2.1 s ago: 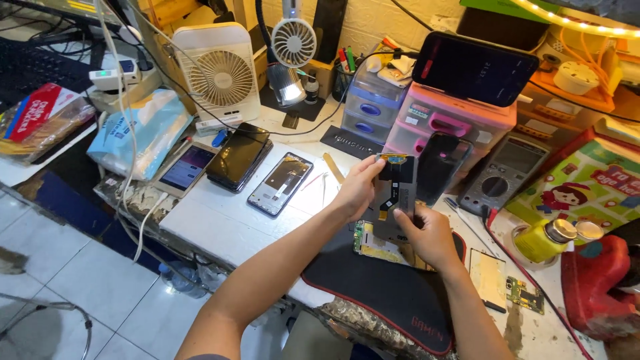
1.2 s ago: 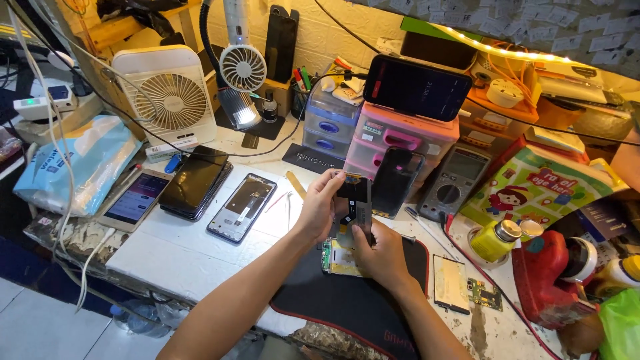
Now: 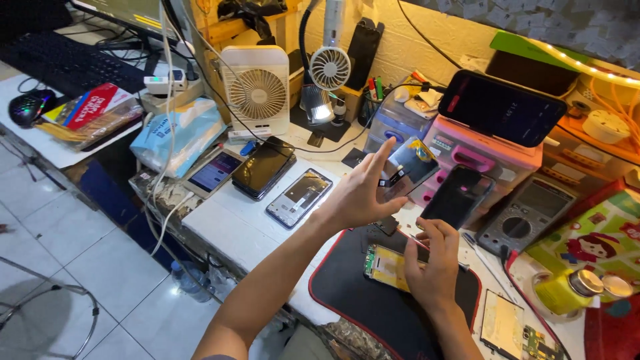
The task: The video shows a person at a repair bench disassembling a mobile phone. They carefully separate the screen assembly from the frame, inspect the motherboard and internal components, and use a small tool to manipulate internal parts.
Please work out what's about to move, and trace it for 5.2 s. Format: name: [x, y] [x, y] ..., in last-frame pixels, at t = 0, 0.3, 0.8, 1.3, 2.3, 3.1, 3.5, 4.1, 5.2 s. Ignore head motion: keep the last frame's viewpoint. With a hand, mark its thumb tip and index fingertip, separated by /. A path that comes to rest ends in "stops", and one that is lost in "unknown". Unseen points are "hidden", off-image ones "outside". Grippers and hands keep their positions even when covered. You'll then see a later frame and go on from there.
phone screen assembly with flex cable: [402, 172] [336, 179] [314, 190] [315, 189] [305, 194] stops
phone mid-frame with green board and yellow adhesive: [398, 270] [398, 270] [398, 270] [398, 271] [436, 221] [430, 221] [434, 211] [421, 190] [406, 214]
left hand: [406, 201]/[393, 139] [334, 204]/[341, 150] [314, 202]/[320, 160] [322, 175]/[320, 152] [420, 208]/[415, 219] [410, 216]/[410, 214] [422, 206]/[428, 193] [402, 190]/[403, 183] [407, 192]/[419, 203]
right hand: [413, 240]/[418, 220] [406, 243]/[400, 233] [405, 244]/[401, 236] [400, 258]/[402, 248] [444, 230]/[449, 216] [441, 232]/[455, 223] [434, 242]/[441, 222] [452, 228]/[444, 222] [435, 240]/[436, 208]

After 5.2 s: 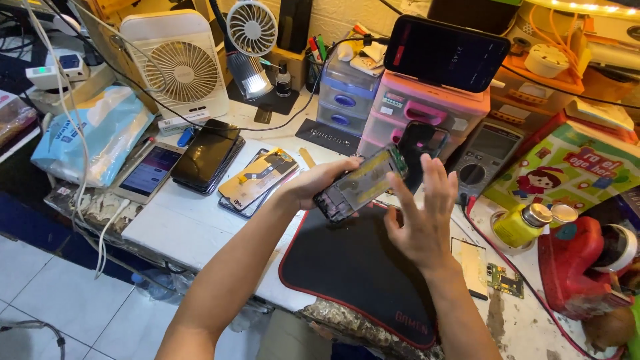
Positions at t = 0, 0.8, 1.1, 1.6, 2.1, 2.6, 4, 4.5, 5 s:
phone mid-frame with green board and yellow adhesive: [361, 183] [385, 188] [381, 189] [385, 189] [388, 187] [403, 176] [396, 215] stops
small green motherboard: [505, 281] [505, 281] [505, 281] [505, 281] [505, 281] [505, 281] [582, 267] [527, 259] [514, 249]
left hand: [360, 159]/[374, 168] [369, 182]/[380, 159] [371, 178]/[376, 159] [370, 174]/[377, 151] [340, 140]/[347, 147] [374, 183]/[379, 166] [394, 214]/[400, 192] stops
right hand: [393, 204]/[389, 172] [364, 209]/[408, 174] [366, 210]/[405, 176] [367, 208]/[409, 175] [366, 204]/[412, 174] [383, 197]/[433, 169] [601, 287]/[567, 260] [555, 274]/[510, 247] [534, 265]/[493, 243]

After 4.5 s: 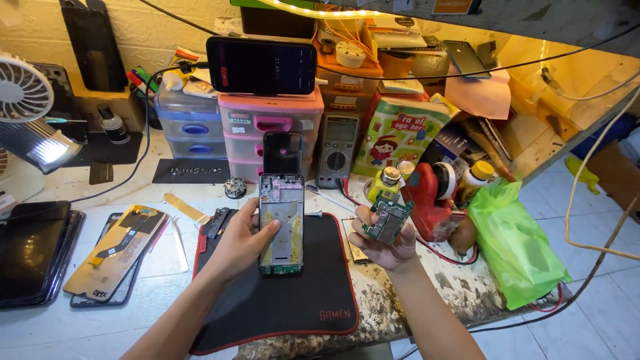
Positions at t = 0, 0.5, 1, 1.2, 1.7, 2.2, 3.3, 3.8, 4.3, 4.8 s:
phone mid-frame with green board and yellow adhesive: [281, 224] [281, 225] [282, 227] [282, 226] [283, 227] [270, 223] [258, 206] [260, 236] [249, 248] [250, 245]
small green motherboard: [387, 220] [378, 215] [380, 219] [379, 218] [380, 221] [385, 212] [386, 240] stops
left hand: [277, 222]/[277, 200] [275, 224]/[274, 201] [277, 225]/[277, 202] [277, 224]/[277, 201] [275, 225]/[276, 200] [263, 218]/[261, 202] [256, 204]/[251, 182] [245, 196]/[243, 191] [242, 197]/[229, 198] [232, 193]/[229, 200]
right hand: [408, 223]/[374, 215] [396, 220]/[364, 216] [400, 221]/[366, 215] [398, 222]/[367, 217] [399, 223]/[367, 218] [388, 221]/[393, 210] [272, 214]/[279, 225] [273, 236]/[262, 239] [260, 255]/[258, 259] [261, 250]/[258, 256]

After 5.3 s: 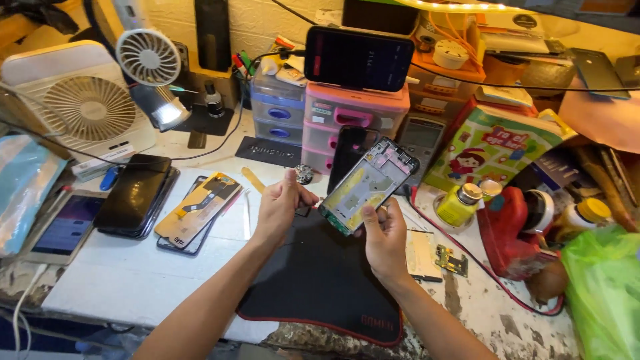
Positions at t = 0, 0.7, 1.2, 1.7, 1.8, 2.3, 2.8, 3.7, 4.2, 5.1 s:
phone mid-frame with green board and yellow adhesive: [368, 186] [332, 203] [316, 188] [322, 251] [326, 251] [340, 252] [345, 255] [353, 263] stops
curved metal tweezers: [246, 215] [246, 215] [246, 215] [246, 215] [246, 215] [247, 218] [250, 196] [328, 224] stops
left hand: [292, 171]/[307, 198] [328, 200]/[350, 198] [295, 179]/[337, 192] [324, 221]/[325, 235] [323, 217]/[314, 233] [257, 177]/[253, 181] [242, 198]/[237, 195] [327, 228]/[329, 225] [325, 227]/[329, 229] [326, 230]/[331, 232]
right hand: [365, 200]/[363, 206] [330, 245]/[333, 203] [322, 254]/[315, 237] [321, 278]/[305, 236] [328, 278]/[314, 235] [338, 280]/[338, 232] [331, 273]/[344, 230] [355, 254]/[349, 231] stops

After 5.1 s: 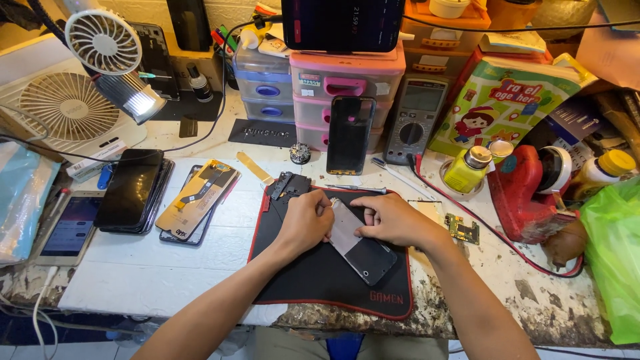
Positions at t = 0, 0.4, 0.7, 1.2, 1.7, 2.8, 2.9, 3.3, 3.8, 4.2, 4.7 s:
phone mid-frame with green board and yellow adhesive: [358, 241] [359, 241] [358, 240] [359, 241] [360, 242] [347, 242] [351, 243] [353, 242] [408, 178] stops
curved metal tweezers: [326, 206] [328, 206] [327, 205] [329, 208] [331, 209] [300, 176] [280, 167] [278, 167] [276, 166] [280, 165] [281, 164]
left hand: [328, 209]/[333, 211] [328, 210]/[334, 211] [329, 210]/[334, 211] [333, 213]/[337, 214] [331, 213]/[335, 214] [300, 181]/[305, 177] [282, 169]/[285, 165] [279, 167]/[283, 161] stops
right hand: [358, 233]/[352, 206] [358, 233]/[353, 206] [358, 232]/[352, 205] [359, 233]/[351, 207] [360, 233]/[352, 207] [370, 241]/[379, 249] [375, 239]/[384, 247] [335, 259]/[342, 212] [436, 157]/[380, 148] [440, 148]/[374, 152] [434, 155]/[381, 151]

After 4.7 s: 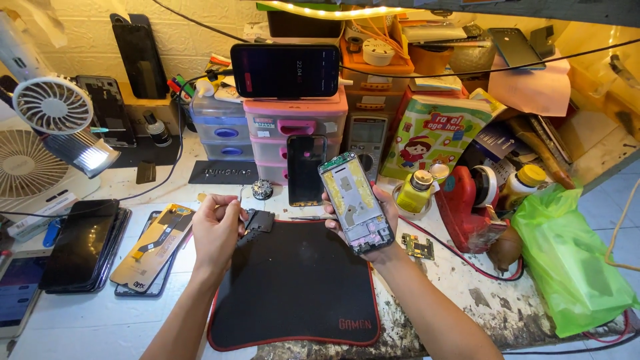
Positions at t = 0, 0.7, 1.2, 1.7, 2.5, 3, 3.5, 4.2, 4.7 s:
phone mid-frame with green board and yellow adhesive: [355, 203] [359, 206] [356, 206] [349, 208] [308, 265] stops
curved metal tweezers: [238, 202] [242, 199] [241, 199] [240, 201] [280, 230] [300, 244] stops
left hand: [235, 203]/[238, 195] [237, 202]/[241, 196] [236, 203]/[243, 196] [235, 203]/[241, 197] [283, 231]/[284, 236] [301, 246]/[306, 251] stops
right hand: [377, 182]/[333, 181] [383, 178]/[331, 182] [382, 188]/[327, 185] [360, 201]/[338, 180] [287, 266]/[299, 231] [331, 265]/[335, 262] stops

